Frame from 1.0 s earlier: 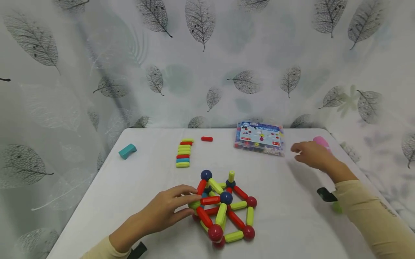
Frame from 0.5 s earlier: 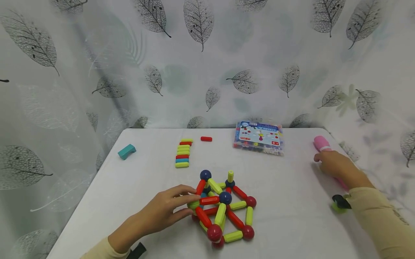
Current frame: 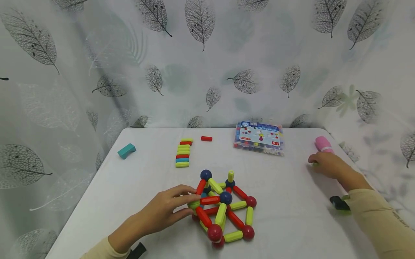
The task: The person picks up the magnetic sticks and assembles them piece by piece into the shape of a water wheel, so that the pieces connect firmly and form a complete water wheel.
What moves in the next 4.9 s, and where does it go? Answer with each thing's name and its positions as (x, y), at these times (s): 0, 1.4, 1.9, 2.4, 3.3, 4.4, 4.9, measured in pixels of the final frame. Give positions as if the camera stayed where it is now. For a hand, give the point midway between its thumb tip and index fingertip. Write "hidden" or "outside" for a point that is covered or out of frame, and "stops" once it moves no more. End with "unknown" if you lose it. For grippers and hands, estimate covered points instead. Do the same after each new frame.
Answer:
green magnetic ball: (315, 165) (229, 168) stops
red magnetic stick: (206, 138) (206, 138) (206, 138) (204, 138) (216, 141) (224, 180) (226, 182)
right hand: (313, 165) (228, 163) (218, 139) (208, 139) (220, 144) (226, 182) (229, 183)

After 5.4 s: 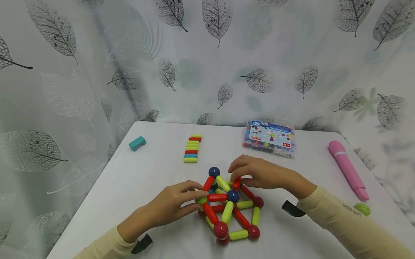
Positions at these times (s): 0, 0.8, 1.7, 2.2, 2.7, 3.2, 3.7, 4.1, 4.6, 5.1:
green magnetic ball: (238, 167) (238, 167) (238, 167) (238, 167) (238, 167) (238, 167) (238, 167) (238, 167) (238, 167) (230, 165)
yellow-green magnetic stick: (191, 160) (191, 160) (191, 160) (192, 161) (192, 162) (215, 154) (221, 164) (220, 166) (221, 170) (218, 170)
left hand: (206, 203) (206, 204) (197, 179) (193, 163) (192, 162) (215, 157) (221, 165) (220, 169) (219, 170) (214, 172)
right hand: (238, 184) (241, 172) (252, 195) (257, 202) (258, 202) (254, 197) (252, 195) (251, 194) (251, 194) (248, 187)

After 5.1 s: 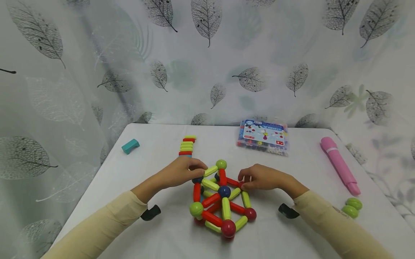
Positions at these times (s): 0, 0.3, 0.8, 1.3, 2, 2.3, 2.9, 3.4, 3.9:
magnetic stick-and-ball wheel structure: (223, 200) (226, 198) (230, 200) (230, 201) (230, 203) (231, 203) (231, 203) (229, 191) (227, 182)
green magnetic ball: (221, 165) (214, 166) (212, 169) (212, 169) (201, 186) (201, 184) (201, 185) (199, 180) (196, 181)
red magnetic stick: (222, 178) (221, 177) (222, 179) (223, 179) (216, 187) (217, 187) (217, 186) (214, 182) (211, 184)
yellow-green magnetic stick: (211, 170) (207, 176) (208, 182) (208, 182) (207, 199) (207, 199) (207, 199) (205, 195) (202, 196)
left hand: (207, 173) (204, 178) (203, 168) (214, 167) (204, 179) (203, 178) (205, 180) (203, 172) (201, 169)
right hand: (242, 186) (237, 179) (246, 177) (253, 195) (244, 177) (256, 179) (256, 185) (254, 178) (253, 178)

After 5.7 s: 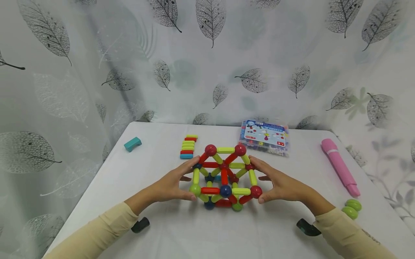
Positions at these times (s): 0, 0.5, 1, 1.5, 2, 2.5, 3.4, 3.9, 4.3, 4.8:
light blue magnetic stick: (187, 156) (187, 156) (187, 156) (184, 159) (199, 170) (217, 182) stops
left hand: (201, 177) (191, 155) (187, 160) (186, 161) (201, 172) (219, 184) (215, 184) (208, 182) (202, 179) (201, 181)
right hand: (254, 178) (256, 173) (259, 168) (256, 166) (255, 165) (254, 165) (254, 166) (271, 169) (318, 203) (335, 220)

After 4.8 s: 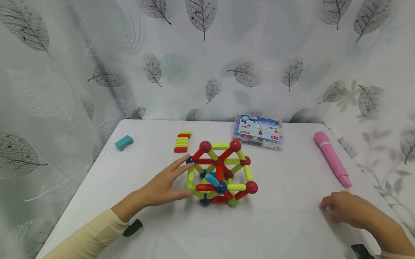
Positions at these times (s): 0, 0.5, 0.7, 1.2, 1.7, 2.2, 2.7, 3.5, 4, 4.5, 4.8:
green magnetic ball: (341, 204) (340, 203) (341, 202) (326, 201) (265, 161) (202, 167) (201, 174) (200, 175) (196, 176) stops
right hand: (328, 212) (334, 208) (337, 205) (322, 199) (266, 165) (207, 172) (203, 178) (201, 179) (200, 180) (197, 182) (198, 183)

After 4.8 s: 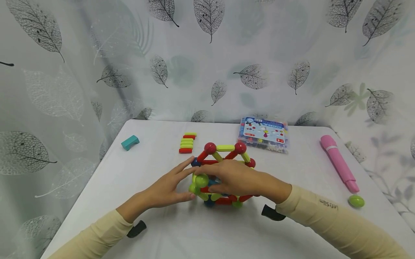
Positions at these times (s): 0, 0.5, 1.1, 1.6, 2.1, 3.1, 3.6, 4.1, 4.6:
right hand: (203, 184) (207, 181) (207, 180) (206, 181) (212, 178) (232, 178) (240, 178) (247, 177) (245, 177)

